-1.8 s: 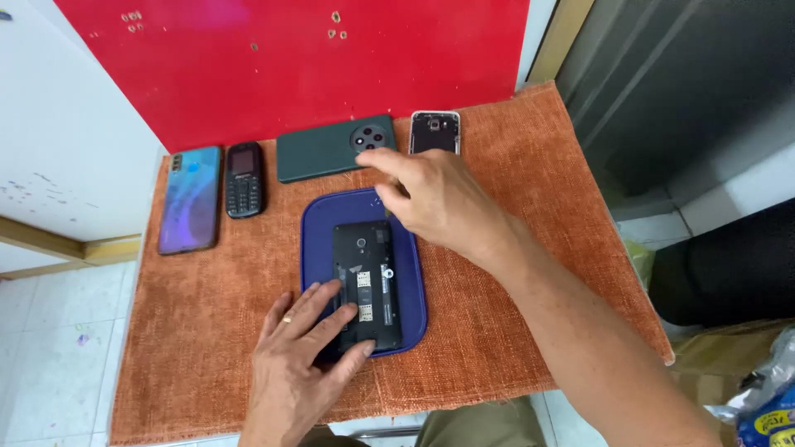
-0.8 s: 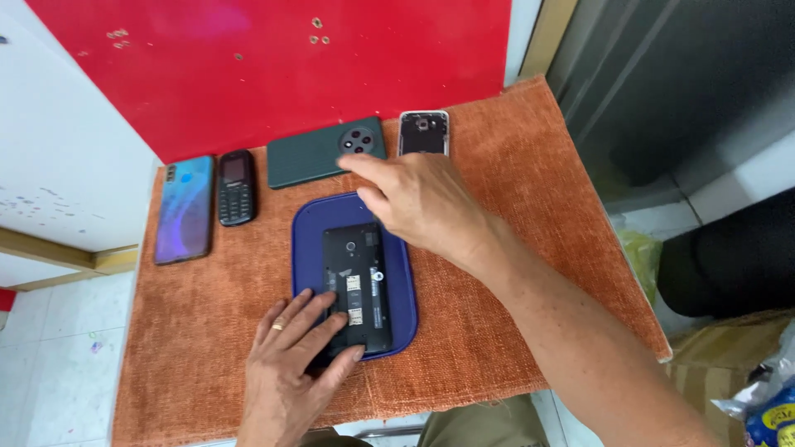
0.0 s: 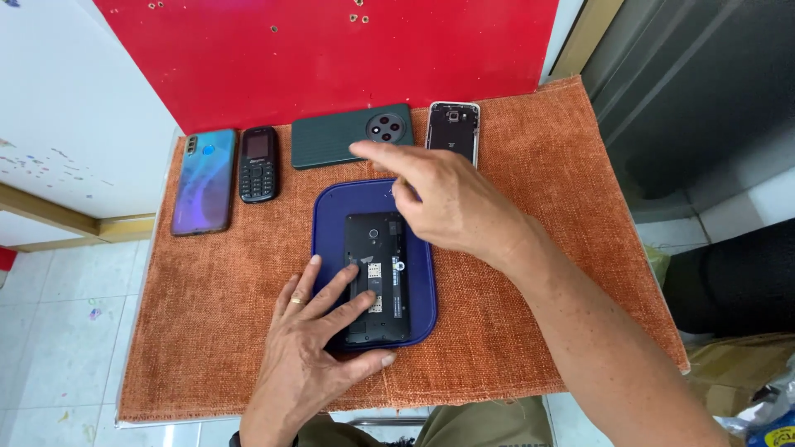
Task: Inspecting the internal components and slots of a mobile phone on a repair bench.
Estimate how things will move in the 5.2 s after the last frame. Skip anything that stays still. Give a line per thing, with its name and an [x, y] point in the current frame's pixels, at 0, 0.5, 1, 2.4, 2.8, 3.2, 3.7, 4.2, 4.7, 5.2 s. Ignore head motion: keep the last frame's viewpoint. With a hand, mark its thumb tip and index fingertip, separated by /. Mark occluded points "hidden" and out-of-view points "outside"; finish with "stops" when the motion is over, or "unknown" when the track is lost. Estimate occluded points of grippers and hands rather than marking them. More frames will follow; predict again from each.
small gold screwdriver: hidden hidden hidden hidden hidden [404, 194] [407, 192] [409, 190] [411, 188] [415, 178]
right hand: [400, 183]/[354, 143] [406, 171]/[377, 138] [394, 184]/[360, 157] [401, 171]/[375, 141] [397, 179]/[362, 145] [388, 189]/[353, 148] [401, 180]/[359, 144] [405, 172]/[370, 142] [401, 180]/[363, 145] [411, 173]/[374, 139]

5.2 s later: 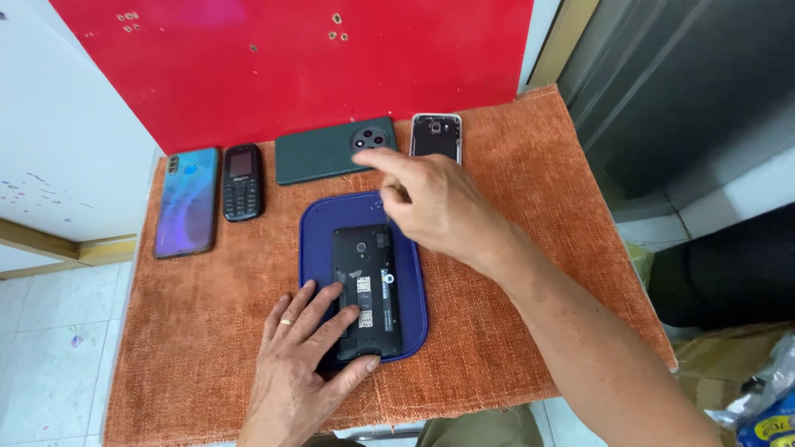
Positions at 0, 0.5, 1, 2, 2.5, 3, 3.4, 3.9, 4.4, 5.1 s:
small gold screwdriver: [397, 191] [396, 196] [394, 202] [394, 203] [390, 190] [392, 196] [400, 192] [399, 191] [393, 177] [370, 186]
left hand: [374, 360]/[357, 312] [372, 360]/[356, 310] [372, 362]/[356, 311] [372, 359]/[355, 310] [372, 360]/[353, 310] [372, 359]/[354, 309] [373, 359]/[355, 309] [373, 359]/[355, 309] [358, 385]/[348, 324] [348, 228]/[336, 196]
right hand: [393, 187]/[354, 155] [372, 199]/[347, 155] [382, 195]/[340, 161] [385, 202]/[344, 162] [386, 187]/[354, 150] [382, 197]/[346, 154] [386, 190]/[357, 145] [394, 186]/[350, 146] [385, 171]/[358, 132] [361, 181]/[339, 141]

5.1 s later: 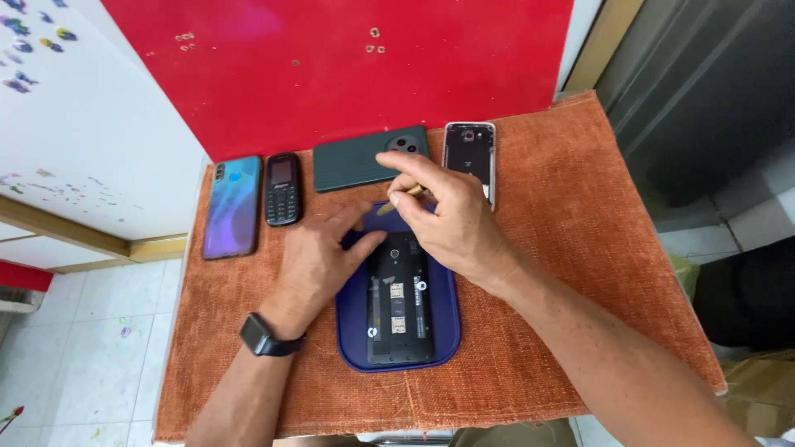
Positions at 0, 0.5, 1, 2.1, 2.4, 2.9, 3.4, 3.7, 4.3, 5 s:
small gold screwdriver: [405, 197] [402, 198] hidden [434, 211] [422, 219] [433, 212] [428, 211] [393, 284] [370, 338] hidden
left hand: [381, 236]/[370, 205] [370, 222]/[370, 212] [351, 221]/[352, 209] [346, 254]/[322, 214] [344, 254]/[316, 212] [347, 247]/[322, 226] [350, 247]/[334, 229] [351, 250]/[323, 257] [350, 251]/[325, 259] [349, 252]/[330, 254]
right hand: [397, 192]/[377, 155] [395, 192]/[378, 154] [453, 189]/[445, 167] [416, 205]/[406, 178] [402, 213]/[393, 186] [415, 204]/[400, 178] [415, 204]/[398, 174] [374, 258]/[357, 251] [338, 324]/[317, 317] [334, 346]/[315, 333]

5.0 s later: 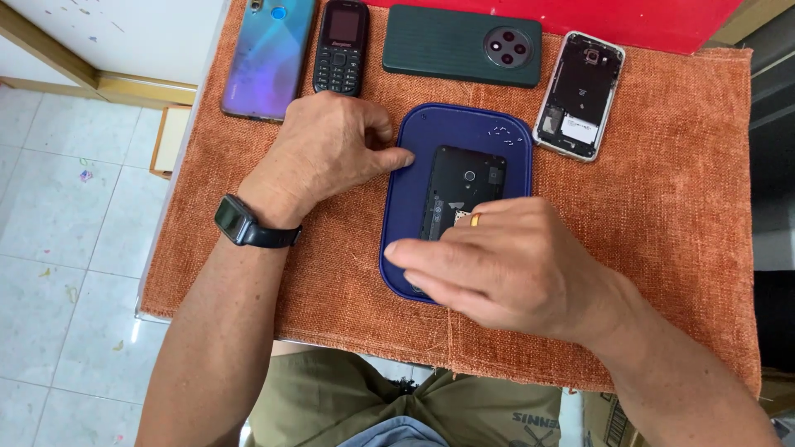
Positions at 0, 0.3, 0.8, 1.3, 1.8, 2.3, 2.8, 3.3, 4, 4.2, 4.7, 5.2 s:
small gold screwdriver: hidden hidden hidden hidden hidden hidden hidden hidden [452, 280] [466, 279] [453, 294] [439, 310]
left hand: [406, 155]/[383, 151] [406, 156]/[381, 150] [380, 260]/[372, 229] [376, 261]/[380, 226] [383, 264]/[378, 225] [383, 268]/[373, 228] [370, 268]/[363, 220] [384, 263]/[370, 220] [421, 329]/[420, 264] [444, 336]/[433, 249] [449, 337]/[437, 253] [441, 339]/[444, 250]
right hand: [403, 263]/[395, 243] [403, 271]/[396, 276] [409, 275]/[392, 281] [399, 294]/[362, 277] [401, 293]/[361, 272] [391, 295]/[362, 280] [431, 288]/[351, 275] [408, 278]/[432, 270] [426, 265]/[408, 246] [442, 273]/[412, 258] [415, 256]/[414, 248] [426, 307]/[367, 270]

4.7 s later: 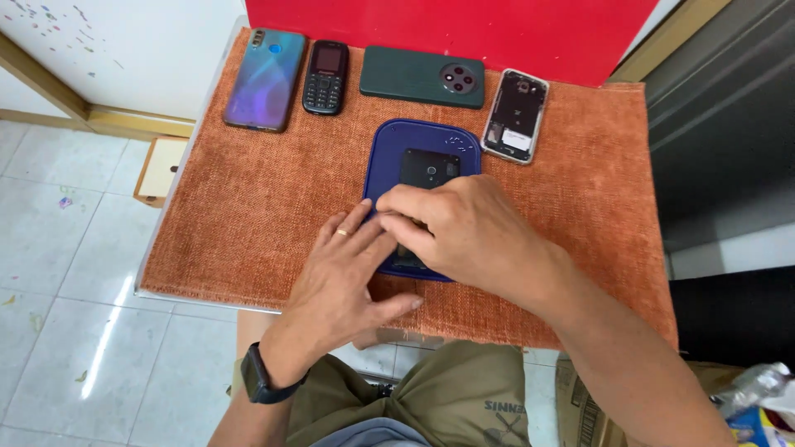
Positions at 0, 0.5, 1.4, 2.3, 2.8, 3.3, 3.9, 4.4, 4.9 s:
small gold screwdriver: [416, 243] [405, 254] [396, 248] [403, 245] [393, 244] [413, 244] hidden hidden hidden
left hand: [418, 301]/[406, 230] [412, 307]/[412, 228] [401, 301]/[407, 241] [403, 299]/[408, 240] [402, 299]/[404, 244] [402, 284]/[405, 249] [405, 278]/[407, 236] [397, 280]/[408, 242] [406, 280]/[407, 219]
right hand: [386, 216]/[385, 211] [395, 253]/[349, 225] [389, 234]/[356, 214] [397, 251]/[372, 210] [382, 241]/[355, 202] [396, 244]/[355, 208] [405, 232]/[359, 204] [390, 274]/[362, 266] [426, 243]/[410, 240]

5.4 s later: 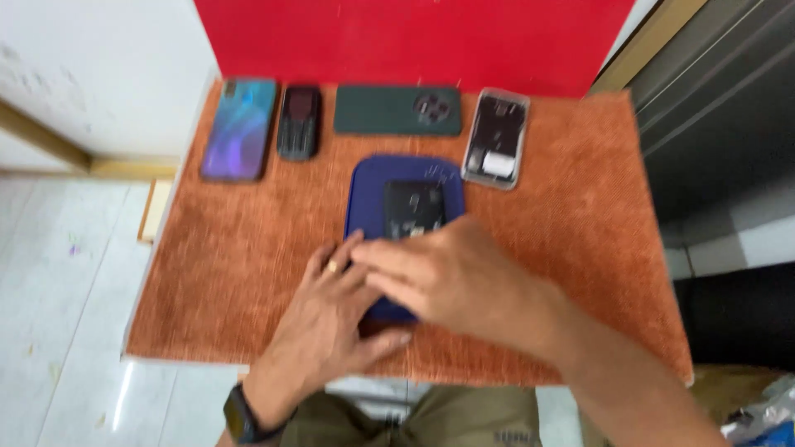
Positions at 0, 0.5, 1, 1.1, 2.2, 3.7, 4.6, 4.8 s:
small gold screwdriver: hidden hidden [405, 277] [403, 279] [380, 302] [398, 286] [393, 287] [391, 295]
left hand: [409, 337]/[395, 268] [404, 327]/[395, 260] [407, 320]/[387, 251] [407, 323]/[389, 251] [398, 327]/[396, 269] stops
right hand: [369, 276]/[355, 255] [384, 285]/[334, 268] [378, 268]/[348, 235] [381, 269]/[345, 256] [370, 293]/[332, 273] [369, 290]/[352, 243] [371, 287]/[352, 248] [383, 301]/[337, 261]

